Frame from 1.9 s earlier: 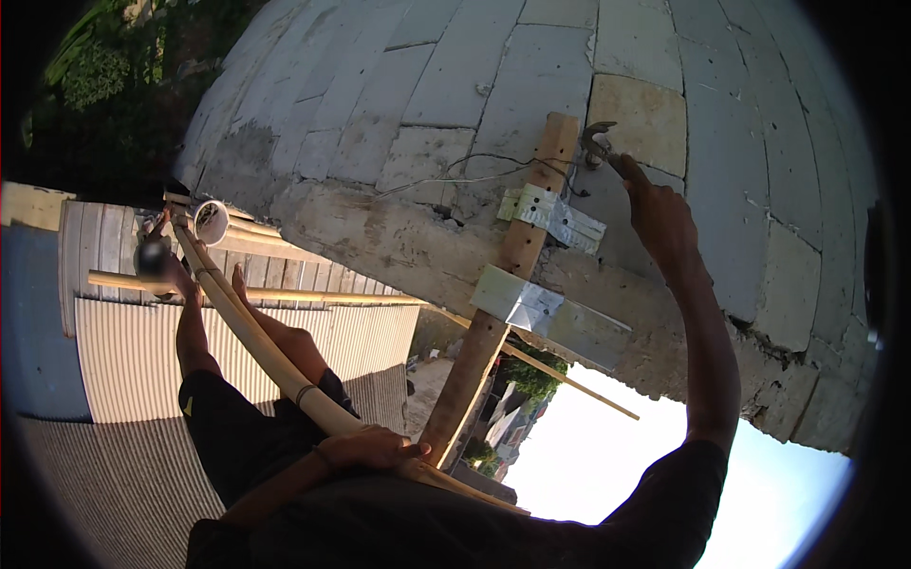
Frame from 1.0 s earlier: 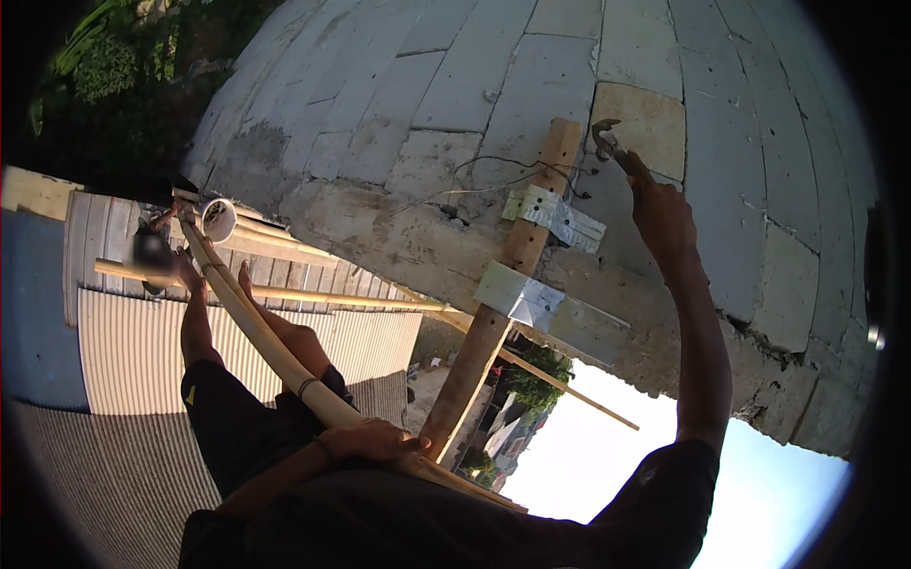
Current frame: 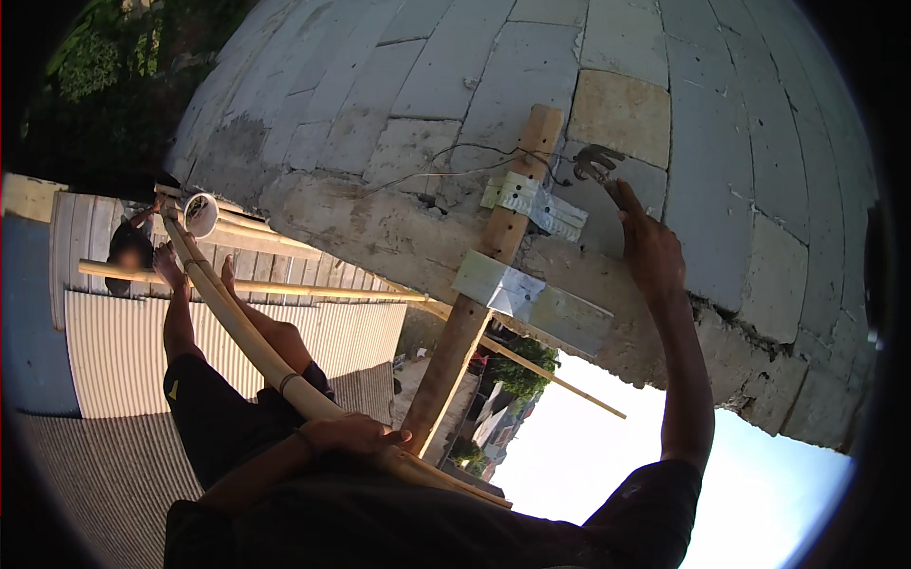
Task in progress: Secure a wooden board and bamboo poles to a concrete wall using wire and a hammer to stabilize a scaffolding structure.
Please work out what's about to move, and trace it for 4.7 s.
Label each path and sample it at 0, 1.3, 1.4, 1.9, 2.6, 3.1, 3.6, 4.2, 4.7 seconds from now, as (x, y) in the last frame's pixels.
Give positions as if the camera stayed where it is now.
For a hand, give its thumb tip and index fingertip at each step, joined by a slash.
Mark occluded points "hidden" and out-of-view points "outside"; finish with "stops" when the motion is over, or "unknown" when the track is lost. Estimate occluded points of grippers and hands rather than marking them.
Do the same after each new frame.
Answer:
claw hammer: (609, 184) (400, 414) (403, 414) (372, 429) (382, 423) (380, 418) (381, 417) (404, 401) (197, 179)
long dark tie wire: (455, 174) (455, 174) (455, 174) (455, 174) (514, 128) (485, 157) stops
left hand: (411, 434)/(383, 446) (353, 425)/(350, 426) (332, 415)/(340, 419) (477, 155)/(447, 134) (520, 119)/(491, 117) (185, 263)/(172, 238) (174, 276)/(168, 272) (335, 402)/(331, 398) (336, 407)/(329, 405)
right hand: (625, 219)/(627, 183) (410, 446)/(413, 437) (413, 448)/(413, 440) (389, 461)/(373, 447) (393, 451)/(385, 449) (390, 446)/(374, 435) (388, 446)/(384, 436) (404, 425)/(409, 430) (198, 213)/(209, 214)

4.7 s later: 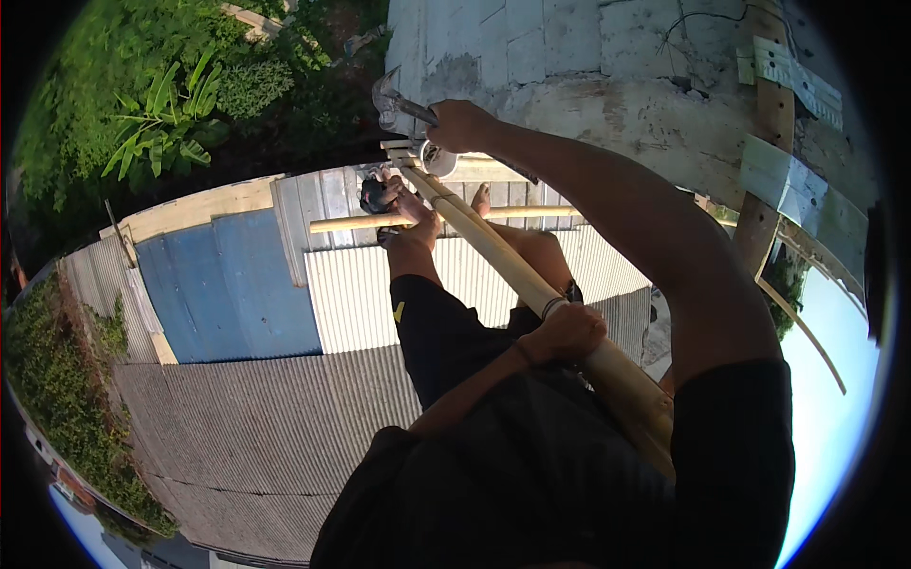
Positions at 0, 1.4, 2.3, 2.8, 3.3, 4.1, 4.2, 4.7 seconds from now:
claw hammer: (413, 110) (437, 129) (646, 335) (642, 303) (632, 315) (625, 310) (624, 309) (627, 299)
left hand: (599, 335)/(592, 333) (587, 318)/(582, 314) (589, 329)/(585, 321) (581, 313)/(583, 303) (579, 318)/(581, 310) (435, 187)/(426, 170) (436, 185)/(427, 168) (481, 191)/(487, 182)
right hand: (426, 141)/(440, 140) (462, 159)/(467, 156) (646, 376)/(641, 362) (645, 348)/(643, 331) (639, 347)/(637, 327) stops

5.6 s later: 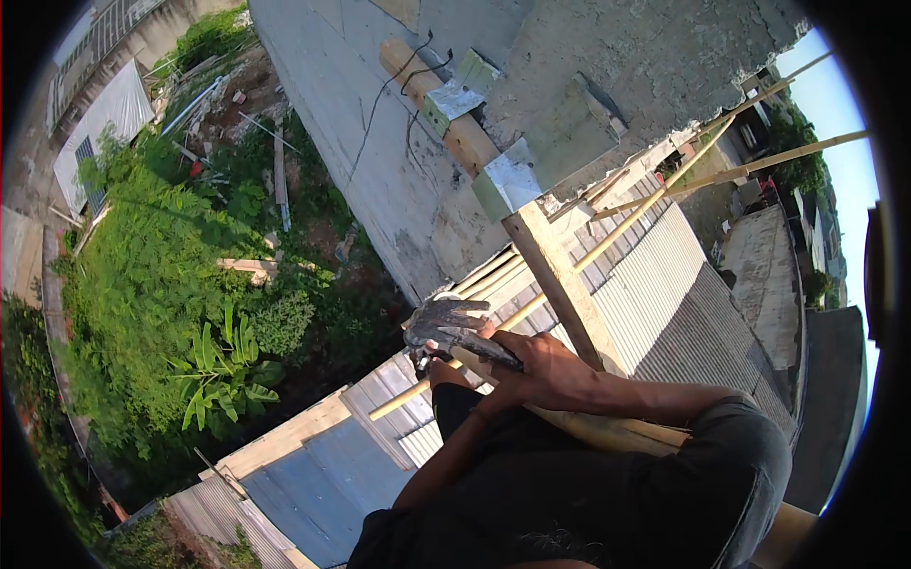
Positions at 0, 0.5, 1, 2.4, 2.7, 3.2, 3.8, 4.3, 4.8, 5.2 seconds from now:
claw hammer: (478, 344) (536, 237) (619, 281) (743, 446) (736, 450) (729, 442) (727, 436) (727, 436) hidden hidden
left hand: (535, 376)/(537, 371) (555, 369)/(558, 374) (553, 364)/(555, 368) (559, 363)/(560, 369) (561, 362)/(564, 366) (562, 360)/(562, 364) (569, 365)/(568, 368) (555, 372)/(561, 371) (536, 367)/(547, 369) (558, 359)/(561, 363)
right hand: (495, 379)/(493, 344) (569, 278)/(578, 304) (675, 380)/(642, 376) (814, 457)/(780, 537) (795, 479)/(759, 534) (761, 457)/(712, 454) (608, 355)/(600, 332) (483, 382)/(470, 370) (455, 415)/(452, 402) (287, 207)/(303, 205)

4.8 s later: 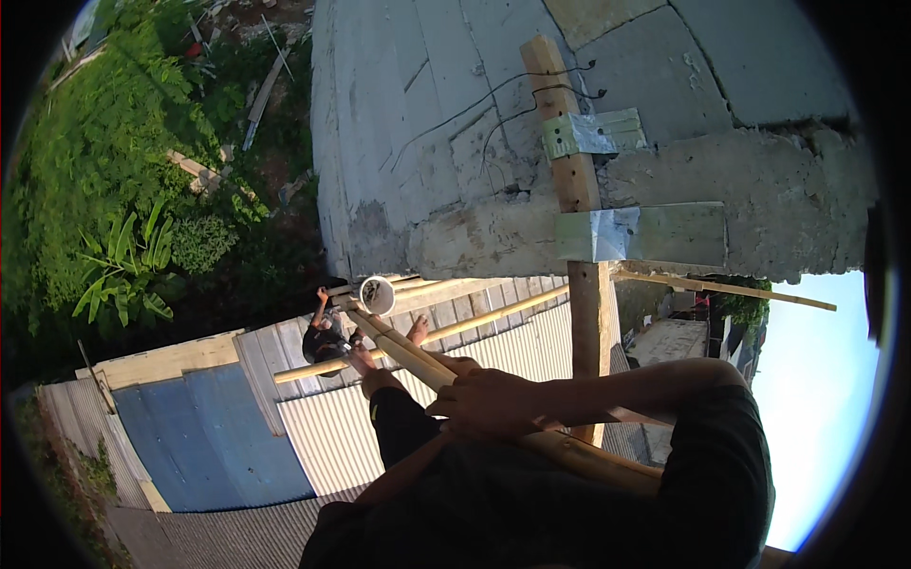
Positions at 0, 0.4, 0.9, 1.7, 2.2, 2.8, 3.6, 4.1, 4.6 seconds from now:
long dark tie wire: (491, 91) (491, 91) (492, 85) (501, 88) (498, 95) (500, 90) (510, 83) (520, 83) (520, 86)
metal nail: (530, 385) (527, 380) (359, 184) (491, 57) (477, 74) (494, 83) hidden hidden hidden
left hand: (517, 398)/(523, 402) (525, 394)/(525, 398) (360, 198)/(364, 202) (496, 67)/(489, 70) (468, 51)/(468, 35) (483, 67)/(478, 73) (499, 85)/(495, 82) (512, 86)/(508, 83) (510, 90)/(511, 83)
right hand: (449, 431)/(441, 414) (382, 131)/(385, 137) (513, 83)/(504, 80) (493, 88)/(483, 84) (481, 93)/(471, 96) (504, 96)/(484, 96) (507, 96)/(490, 102) (516, 92)/(499, 90) (515, 92)/(486, 98)

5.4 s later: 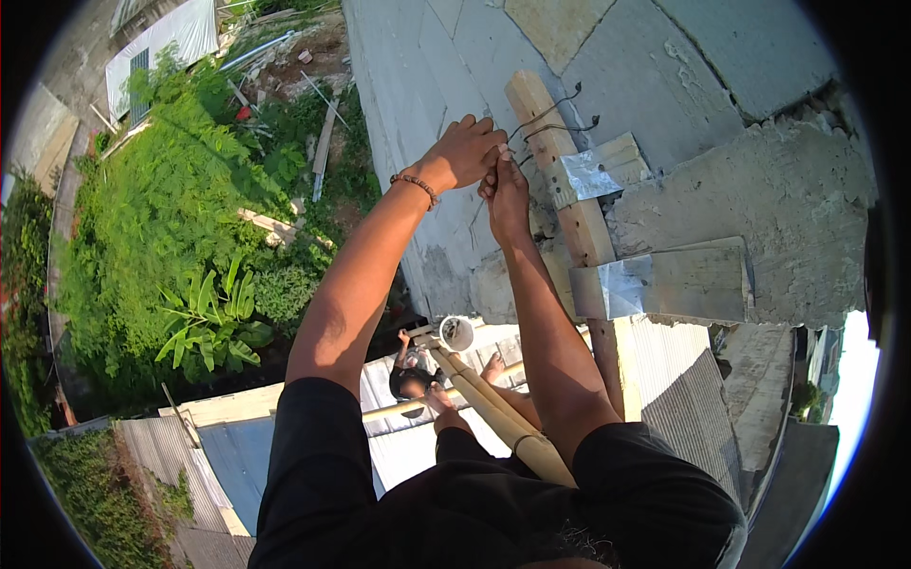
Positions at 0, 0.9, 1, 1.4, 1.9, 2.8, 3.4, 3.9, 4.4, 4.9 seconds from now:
long dark tie wire: (514, 134) (547, 117) (548, 115) (534, 121) (501, 138) (489, 141) (490, 134) (493, 148) (500, 154) (508, 158)
left hand: (497, 151)/(498, 147) (538, 131)/(540, 125) (540, 130)/(542, 124) (523, 133)/(525, 130) (484, 147)/(486, 141) (475, 149)/(470, 149) (468, 143)/(467, 142) (474, 154)/(480, 152) (489, 163)/(484, 166) (495, 174)/(493, 173)
right hand: (506, 151)/(490, 165) (514, 157)/(505, 147) (516, 155)/(506, 146) (506, 153)/(493, 144) (497, 155)/(473, 153) (483, 161)/(472, 167) (483, 142)/(474, 150) (490, 173)/(478, 158) (476, 219)/(486, 172) (488, 205)/(495, 183)

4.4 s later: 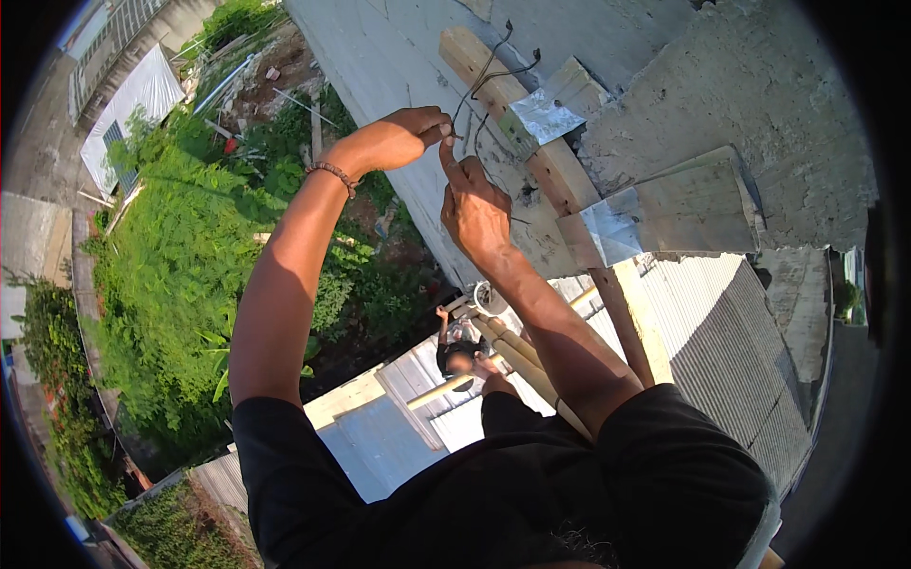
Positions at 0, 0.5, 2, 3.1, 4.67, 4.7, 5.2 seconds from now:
long dark tie wire: (455, 119) (465, 121) (452, 113) (441, 111) (481, 46) (479, 51) (449, 119)
metal nail: hidden hidden (443, 130) (402, 122) hidden hidden hidden
left hand: (446, 132)/(445, 135) (455, 142)/(454, 141) (427, 131)/(431, 127) (387, 116)/(400, 106) (398, 115)/(401, 110) (398, 118)/(403, 113) (424, 130)/(430, 129)
right hand: (452, 191)/(445, 142) (459, 174)/(459, 150) (459, 167)/(484, 140) (413, 86)/(418, 96) (415, 99)/(421, 92) (419, 106)/(427, 100) (447, 149)/(445, 142)

